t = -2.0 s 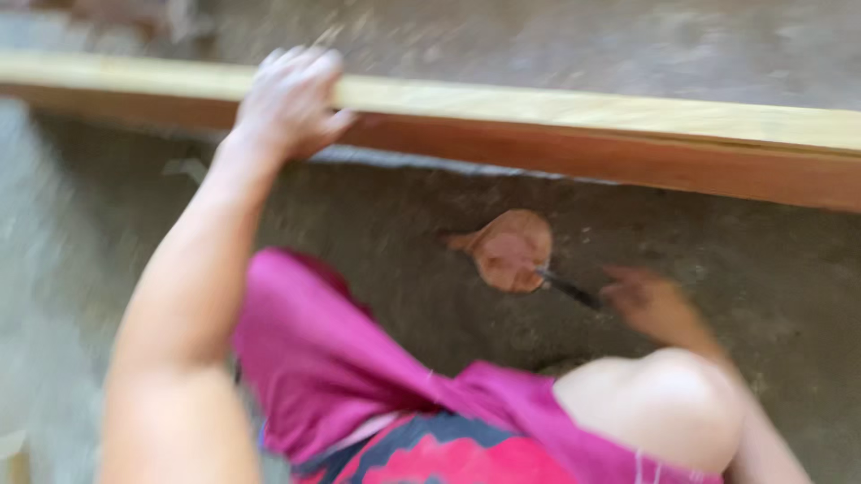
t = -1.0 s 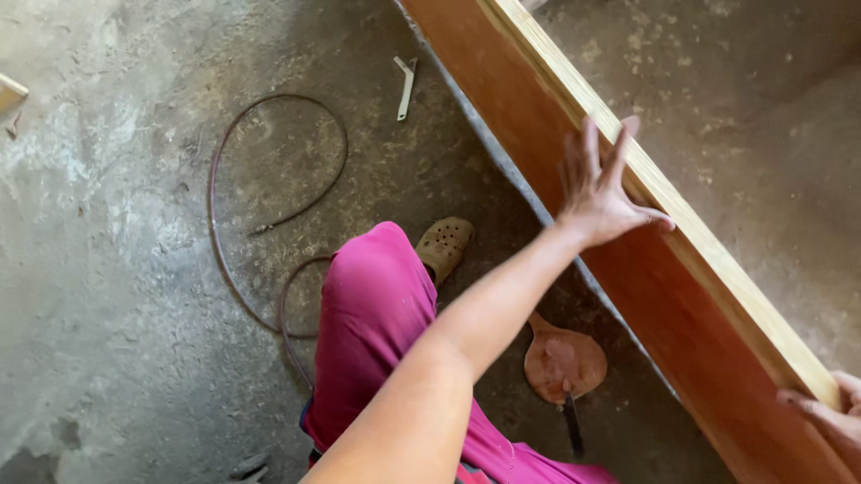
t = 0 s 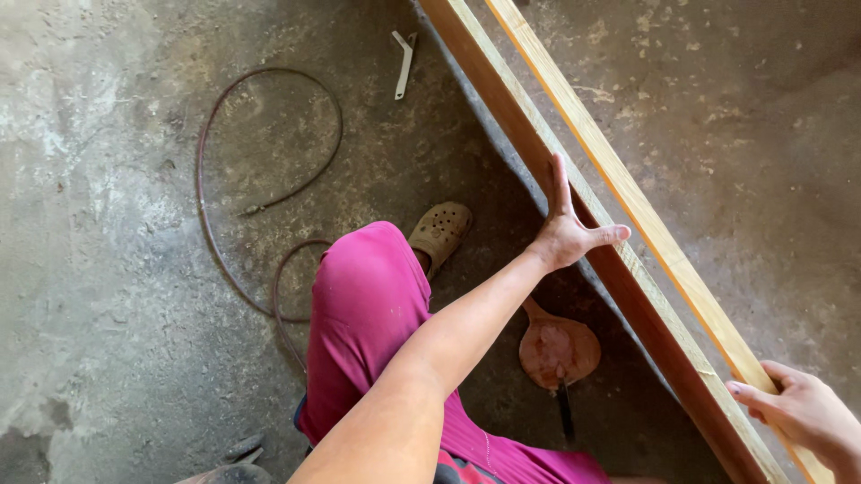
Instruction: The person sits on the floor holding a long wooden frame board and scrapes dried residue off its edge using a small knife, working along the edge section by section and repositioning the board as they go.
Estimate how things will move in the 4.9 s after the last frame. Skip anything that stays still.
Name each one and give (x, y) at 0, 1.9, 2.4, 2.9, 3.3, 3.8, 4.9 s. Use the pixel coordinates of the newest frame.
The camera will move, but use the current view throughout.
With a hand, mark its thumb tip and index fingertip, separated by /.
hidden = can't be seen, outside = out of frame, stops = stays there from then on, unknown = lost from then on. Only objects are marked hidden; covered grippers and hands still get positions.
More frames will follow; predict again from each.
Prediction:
long wooden board: (605, 255) (619, 272) (620, 276) (622, 281) (633, 284) (639, 301) (687, 402)
small putty knife: (564, 406) (532, 409) (540, 409) (526, 401) (557, 414) outside outside
braced wooden frame: (652, 226) hidden hidden hidden (625, 308) stops
left hand: (634, 229)/(552, 145) (618, 292)/(606, 251) unknown
right hand: (729, 385)/(739, 385) (533, 407)/(551, 407) (551, 414)/(554, 400) (533, 409)/(528, 399) (549, 414)/(556, 405) outside outside

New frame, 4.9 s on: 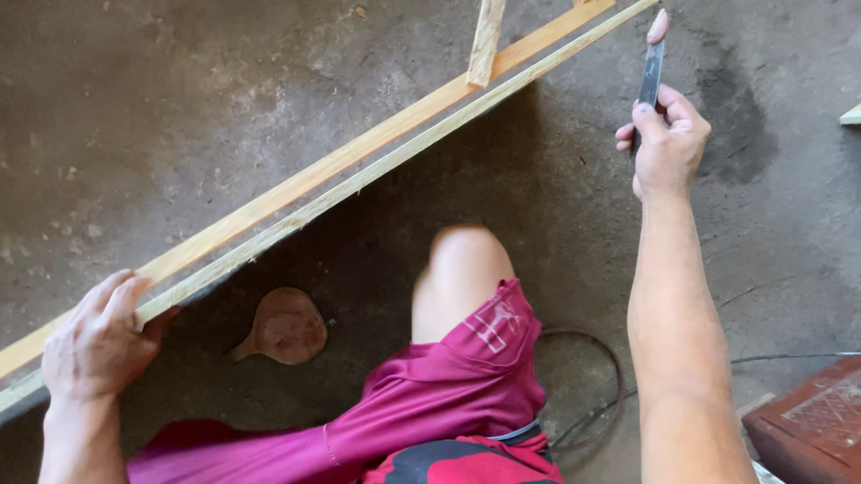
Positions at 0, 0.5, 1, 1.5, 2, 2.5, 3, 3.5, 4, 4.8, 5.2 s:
long wooden board: (323, 202) (332, 191) (334, 189) (330, 187) (334, 184) (337, 184) (339, 186) (342, 182) (346, 181) (345, 184) (354, 179)
small putty knife: (648, 87) (629, 49) (646, 49) (651, 37) (685, 29) (636, 49) (677, 21) (614, 54) (643, 38) (622, 52) (567, 74)
left hand: (175, 308)/(142, 283) (149, 306)/(122, 311) (143, 306)/(118, 314) (151, 306)/(126, 300) (155, 297)/(130, 303) (156, 297)/(136, 299) (161, 295)/(141, 300) (165, 293)/(144, 297) stops
right hand: (642, 104)/(638, 90) (630, 70)/(632, 49) (637, 71)/(651, 45) (654, 70)/(664, 41) (689, 63)/(694, 34) (645, 74)/(640, 50) (693, 53)/(692, 25) (630, 84)/(622, 58) (661, 68)/(657, 36) (632, 84)/(628, 61) (577, 119)/(574, 91)

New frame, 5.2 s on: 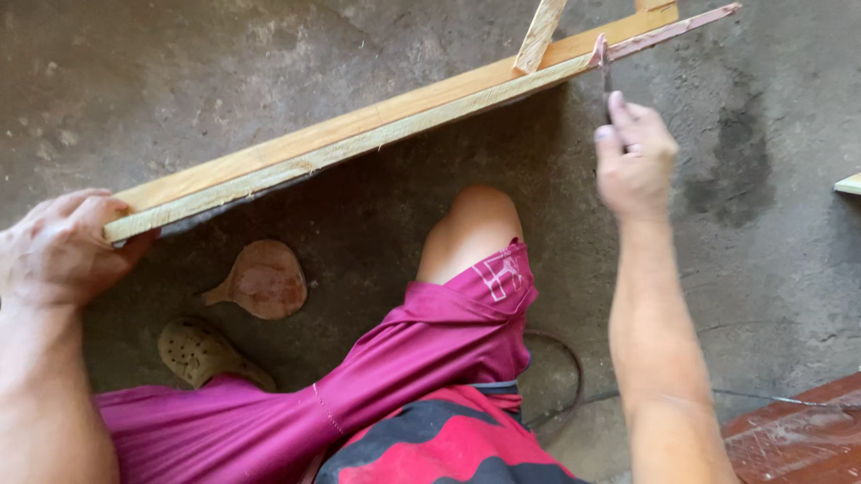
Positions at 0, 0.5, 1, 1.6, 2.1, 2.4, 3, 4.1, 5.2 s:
long wooden board: (363, 142) (368, 141) (362, 142) (366, 143) (363, 144) (361, 146) (361, 147) (366, 141) (339, 149)
small putty knife: (607, 83) (586, 107) (616, 102) (555, 117) (556, 122) (532, 128) (559, 91) (539, 121) (485, 137)
left hand: (146, 225)/(118, 224) (150, 223)/(124, 223) (153, 221)/(123, 219) (154, 221)/(125, 221) (150, 222)/(123, 224) (156, 223)/(127, 221) (151, 224)/(121, 225) (155, 222)/(127, 221) (168, 210)/(140, 196)
right hand: (605, 131)/(609, 102) (614, 138)/(608, 114) (627, 137)/(626, 106) (564, 160)/(565, 126) (584, 154)/(576, 125) (552, 170)/(546, 127) (554, 145)/(563, 102) (563, 166)/(560, 133) (487, 173)/(489, 138)

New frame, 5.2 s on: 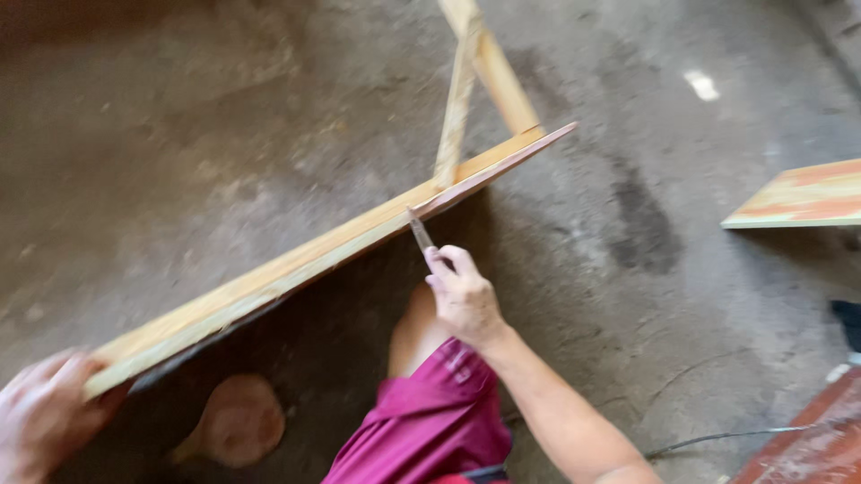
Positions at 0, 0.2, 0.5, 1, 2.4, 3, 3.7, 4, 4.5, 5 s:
long wooden board: (303, 276) (301, 277) (297, 279) (302, 278) (322, 267) (323, 265) (325, 265) stops
small putty knife: (426, 242) (460, 227) (431, 245) (447, 243) (527, 169) (523, 187) (537, 176) (551, 171) (573, 165) (584, 157)
left hand: (136, 365)/(107, 357) (128, 382)/(101, 371) (129, 380)/(108, 374) (136, 380)/(110, 371) (127, 380)/(98, 379) (126, 377)/(98, 378) (127, 371)/(95, 384) (124, 372)/(94, 383) (128, 373)/(98, 386) (131, 370)/(96, 382)
right hand: (436, 270)/(430, 242) (480, 257)/(474, 237) (460, 268)/(453, 248) (469, 270)/(457, 248) (532, 207)/(530, 184) (551, 210)/(544, 196) (559, 206)/(553, 190) (569, 192)/(566, 178) (588, 187)/(583, 176) (600, 174)/(595, 163)

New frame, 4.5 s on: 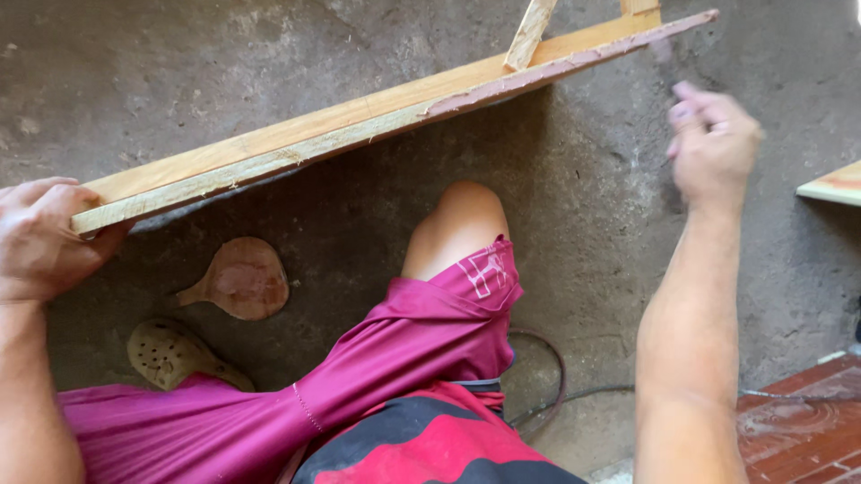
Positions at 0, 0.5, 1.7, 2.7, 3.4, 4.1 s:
small putty knife: (670, 74) (688, 67) (573, 87) (571, 109) (535, 122) (489, 132)
right hand: (677, 107)/(677, 92) (699, 94)/(698, 78) (582, 135)/(584, 109) (582, 142)/(579, 117) (561, 161)/(557, 134) (504, 171)/(504, 137)

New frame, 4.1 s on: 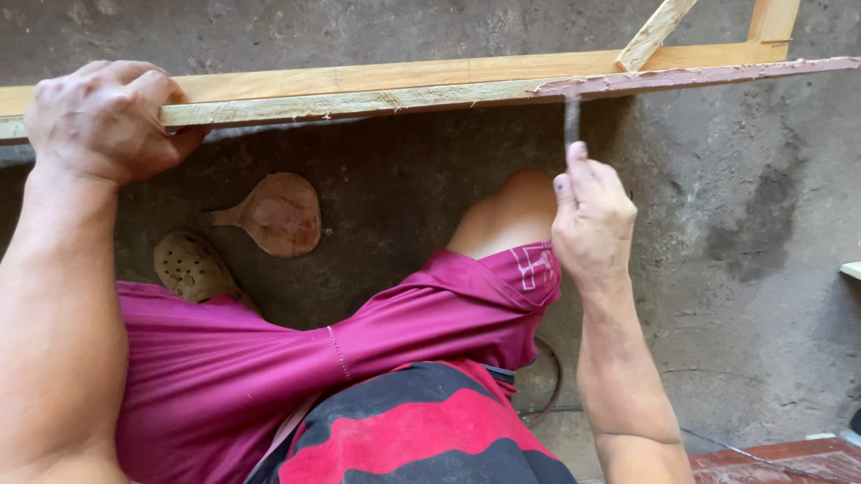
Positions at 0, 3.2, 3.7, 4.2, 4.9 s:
long wooden board: (410, 100) hidden hidden (223, 115) (304, 100)
small putty knife: (572, 129) (351, 231) (349, 237) (326, 243) (587, 112)
right hand: (575, 173)/(585, 138) (346, 232)/(336, 217) (348, 239)/(339, 226) (321, 236)/(318, 229) (567, 142)/(600, 114)

